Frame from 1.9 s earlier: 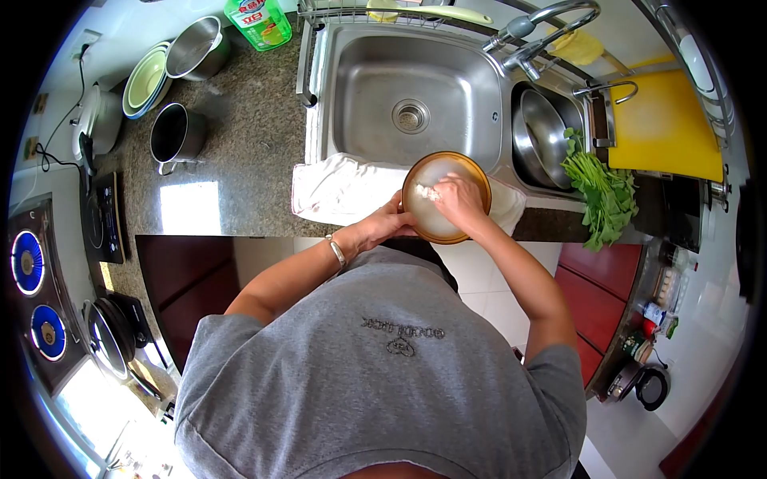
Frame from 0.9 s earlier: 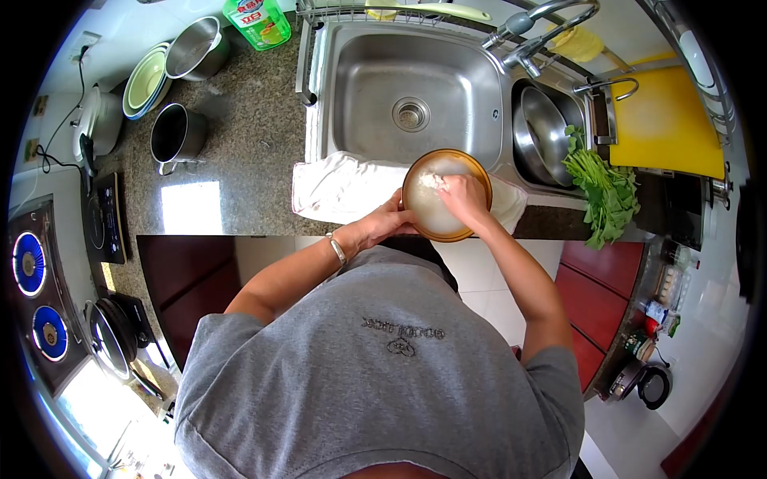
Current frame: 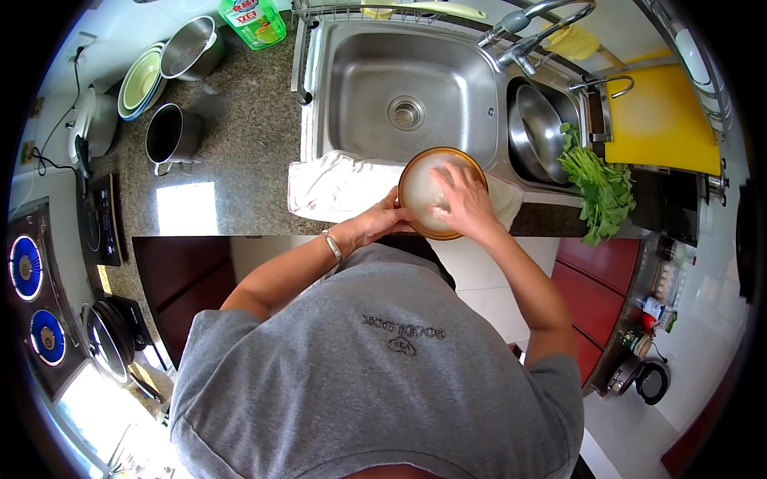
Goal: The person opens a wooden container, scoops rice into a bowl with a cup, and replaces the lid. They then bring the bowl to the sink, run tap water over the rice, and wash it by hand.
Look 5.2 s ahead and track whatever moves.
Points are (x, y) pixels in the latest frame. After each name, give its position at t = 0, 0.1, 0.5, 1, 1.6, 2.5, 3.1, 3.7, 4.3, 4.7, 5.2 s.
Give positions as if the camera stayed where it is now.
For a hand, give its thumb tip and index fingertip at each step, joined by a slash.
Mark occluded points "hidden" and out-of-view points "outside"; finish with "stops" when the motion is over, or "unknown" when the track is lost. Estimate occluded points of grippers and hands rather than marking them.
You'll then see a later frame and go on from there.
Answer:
orange bowl of rice: (442, 193) (443, 193) (443, 193) (443, 193) (442, 194) (442, 194) (440, 194) (443, 192) (431, 151) (395, 113) (385, 105)
left hand: (417, 214)/(416, 186) (415, 214)/(414, 186) (416, 213)/(415, 186) (419, 212)/(416, 185) (414, 214)/(413, 188) (419, 213)/(418, 187) (419, 211)/(418, 184) (419, 182)/(413, 182) (396, 147)/(405, 155) (361, 114)/(369, 122) (352, 109)/(354, 111)
right hand: (439, 206)/(437, 178) (431, 208)/(429, 172) (434, 185)/(429, 172) (429, 198)/(437, 187) (427, 201)/(430, 173) (480, 159)/(446, 163) (458, 167)/(453, 178) (479, 159)/(469, 159) (506, 118)/(496, 113) (467, 125)/(455, 123) (451, 118)/(432, 119)

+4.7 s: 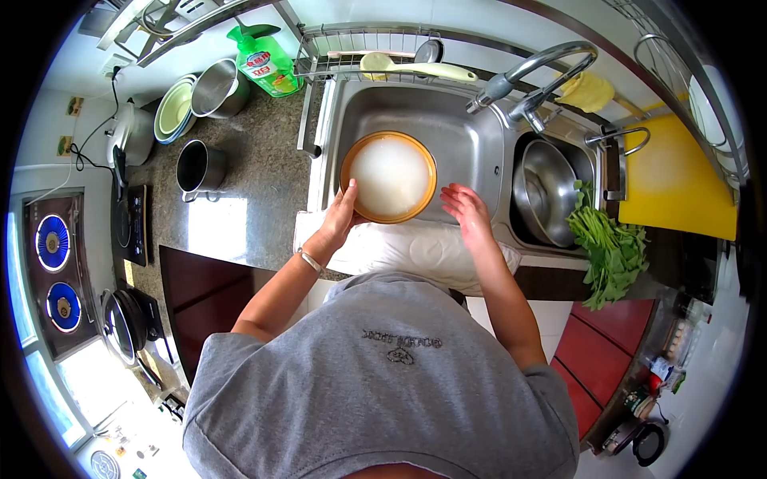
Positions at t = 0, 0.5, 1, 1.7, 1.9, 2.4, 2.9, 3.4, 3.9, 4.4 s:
left hand: (353, 180)/(366, 184) (347, 173)/(353, 171) (352, 177)/(355, 172) (355, 177)/(355, 170) (357, 176)/(357, 170) (357, 177)/(356, 167) (361, 174)/(355, 161) (360, 171)/(353, 156) (361, 168)/(353, 153) (363, 166)/(354, 150)
right hand: (461, 190)/(451, 186) (447, 181)/(430, 181) stops

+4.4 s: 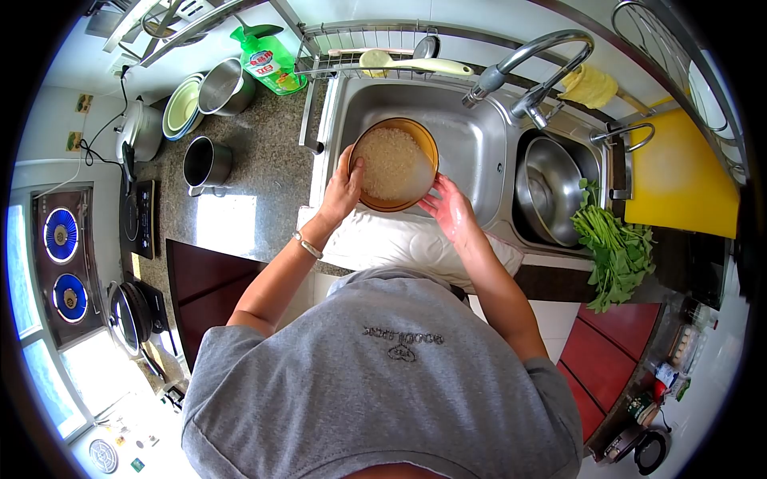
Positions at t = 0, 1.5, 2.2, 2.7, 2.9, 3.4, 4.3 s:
orange bowl of rice: (393, 165) (394, 164) (403, 148) (440, 142) (441, 141) (441, 139) (442, 145)
left hand: (360, 161)/(353, 145) (360, 159)/(353, 145) (374, 156)/(380, 154) (412, 148)/(415, 145) (413, 145)/(416, 141) (413, 145)/(417, 140) (409, 141)/(420, 149)
right hand: (444, 175)/(429, 173) (444, 177)/(429, 174) (555, 97)/(559, 101) (571, 107)/(560, 109) (573, 110)/(561, 112) (468, 162)/(469, 140) (455, 170)/(443, 172)

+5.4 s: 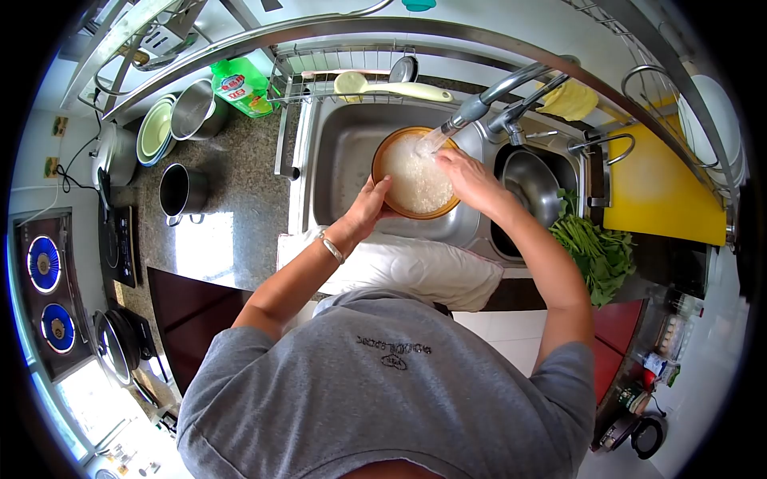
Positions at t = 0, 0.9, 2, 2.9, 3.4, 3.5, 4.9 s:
orange bowl of rice: (418, 172) (419, 172) (426, 167) (413, 186) (410, 206) (409, 206) (404, 201)
left hand: (390, 175)/(396, 177) (388, 173)/(399, 177) (397, 167)/(404, 171) (382, 187)/(392, 189) (377, 207)/(389, 207) (376, 208)/(387, 208) (370, 203)/(381, 201)
right hand: (455, 173)/(435, 158) (441, 194)/(420, 186) (445, 138)/(435, 133) (447, 197)/(461, 153) (412, 230)/(392, 205) (415, 227)/(399, 216) (419, 222)/(407, 214)

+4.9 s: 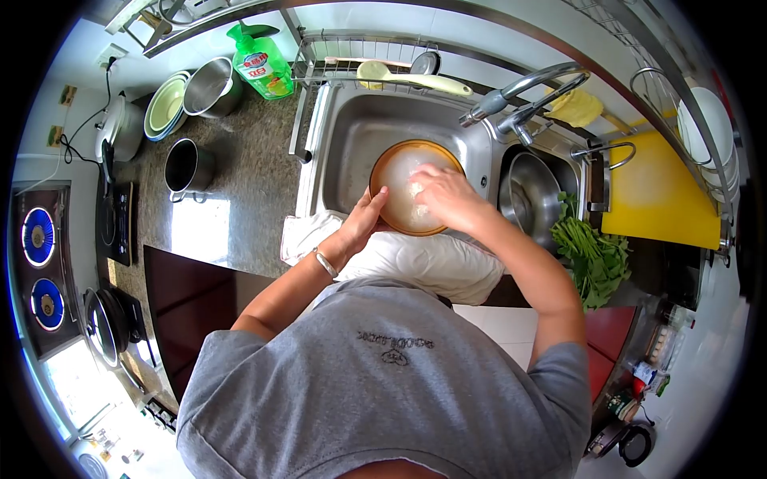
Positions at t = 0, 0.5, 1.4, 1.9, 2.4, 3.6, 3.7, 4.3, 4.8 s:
right hand: (431, 209)/(420, 201) (424, 203)/(411, 174) (430, 205)/(418, 184) (417, 195)/(413, 166) (423, 206)/(410, 171) (428, 201)/(418, 172) (425, 204)/(415, 175) (432, 175)/(426, 162) (479, 155)/(471, 146)

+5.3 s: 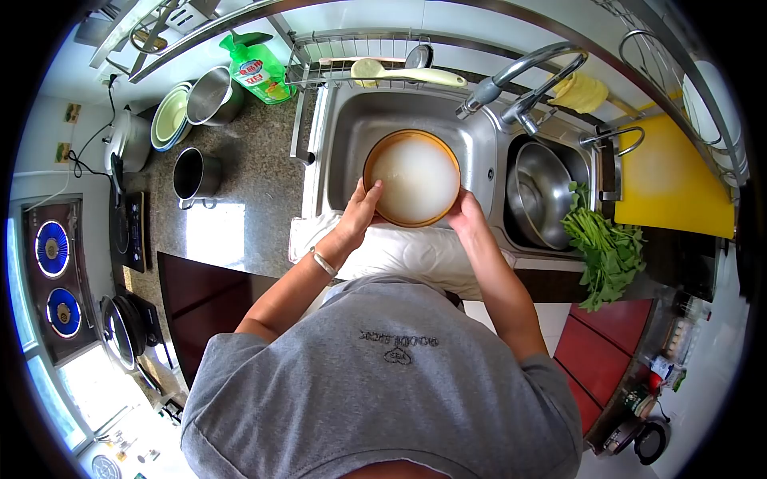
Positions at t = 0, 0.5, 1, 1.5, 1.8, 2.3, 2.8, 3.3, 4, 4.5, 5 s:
left hand: (380, 181)/(384, 178) (381, 178)/(381, 169) (379, 176)/(374, 163) (379, 173)/(374, 162) (379, 173)/(373, 159) (379, 171)/(373, 156) (378, 168)/(372, 151) (377, 165)/(371, 148) unknown
right hand: (452, 181)/(444, 176) (447, 180)/(439, 176) (445, 180)/(435, 174) (443, 179)/(435, 175) (446, 178)/(437, 174) (449, 178)/(436, 170) (451, 177)/(436, 168) (452, 176)/(436, 166) (450, 175)/(433, 163) unknown

